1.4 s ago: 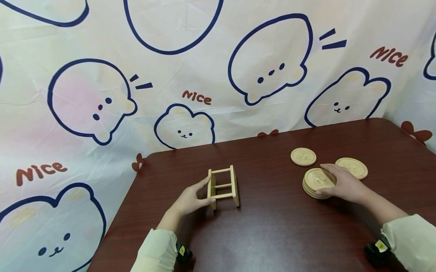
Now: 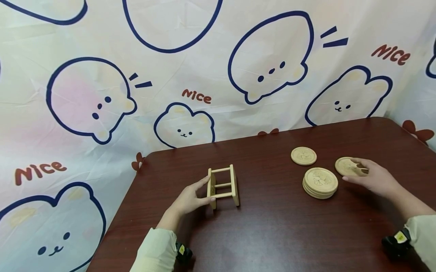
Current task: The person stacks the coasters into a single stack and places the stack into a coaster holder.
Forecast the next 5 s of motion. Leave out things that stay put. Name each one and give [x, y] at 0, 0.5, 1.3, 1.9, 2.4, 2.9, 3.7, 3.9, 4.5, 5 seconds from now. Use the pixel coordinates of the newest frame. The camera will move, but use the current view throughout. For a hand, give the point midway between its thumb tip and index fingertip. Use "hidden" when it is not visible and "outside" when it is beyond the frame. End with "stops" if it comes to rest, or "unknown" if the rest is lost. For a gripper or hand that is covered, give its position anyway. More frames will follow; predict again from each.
round wooden coaster: [350, 167] [350, 167] [351, 167] [350, 167] [352, 167] [353, 169] [348, 166] [344, 167] [332, 172] [324, 176]
right hand: [343, 167] [346, 167] [346, 166] [343, 167] [346, 166] [347, 168] [342, 166] [338, 168] [325, 173] [318, 175]

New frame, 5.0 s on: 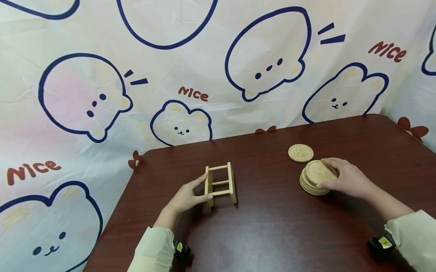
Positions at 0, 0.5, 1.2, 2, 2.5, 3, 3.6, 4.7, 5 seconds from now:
right hand: [315, 173] [312, 175] [312, 175] [311, 171] [313, 162] [314, 151] [310, 151] [299, 153] [297, 154]

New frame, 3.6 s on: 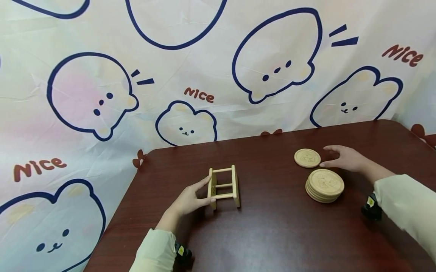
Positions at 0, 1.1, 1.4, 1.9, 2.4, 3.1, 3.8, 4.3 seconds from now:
round wooden coaster: [307, 158] [307, 157] [307, 158] [307, 159] [307, 159] [313, 153] [315, 155] [322, 159]
right hand: [317, 156] [305, 158] [304, 159] [303, 159] [302, 160] [308, 152] [310, 153] [316, 159]

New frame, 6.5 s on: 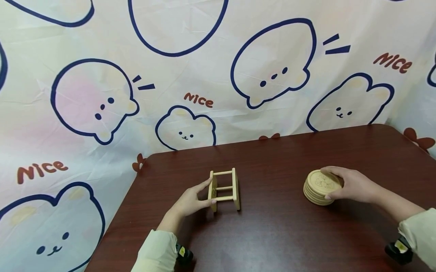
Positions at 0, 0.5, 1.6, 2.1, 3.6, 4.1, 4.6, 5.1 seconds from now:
right hand: [318, 183] [318, 182] [323, 175] [330, 176] [326, 179] stops

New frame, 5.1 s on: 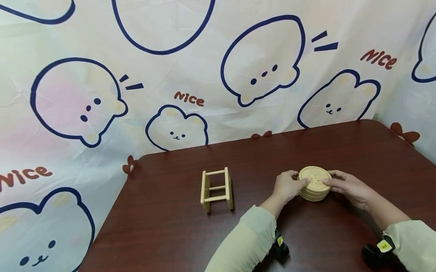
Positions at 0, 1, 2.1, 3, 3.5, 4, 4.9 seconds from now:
stack of wooden coasters: [314, 184] [313, 184] [313, 183] [307, 181] [303, 182] [298, 184] [262, 176]
left hand: [301, 176] [303, 172] [312, 178] [302, 175] [297, 177] [291, 178] [253, 171]
right hand: [319, 175] [315, 175] [315, 173] [311, 178] [306, 180] [300, 181] [263, 172]

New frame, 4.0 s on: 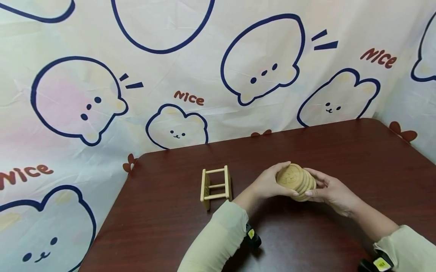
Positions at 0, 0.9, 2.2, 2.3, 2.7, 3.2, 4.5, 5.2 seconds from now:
stack of wooden coasters: [296, 182] [261, 174] [229, 174] [228, 174] [223, 174] [217, 174] [216, 181] [217, 183]
left hand: [290, 176] [252, 170] [219, 172] [218, 172] [213, 173] [207, 174] [208, 182] [209, 183]
right hand: [299, 180] [262, 170] [228, 170] [227, 171] [222, 170] [215, 170] [214, 178] [215, 181]

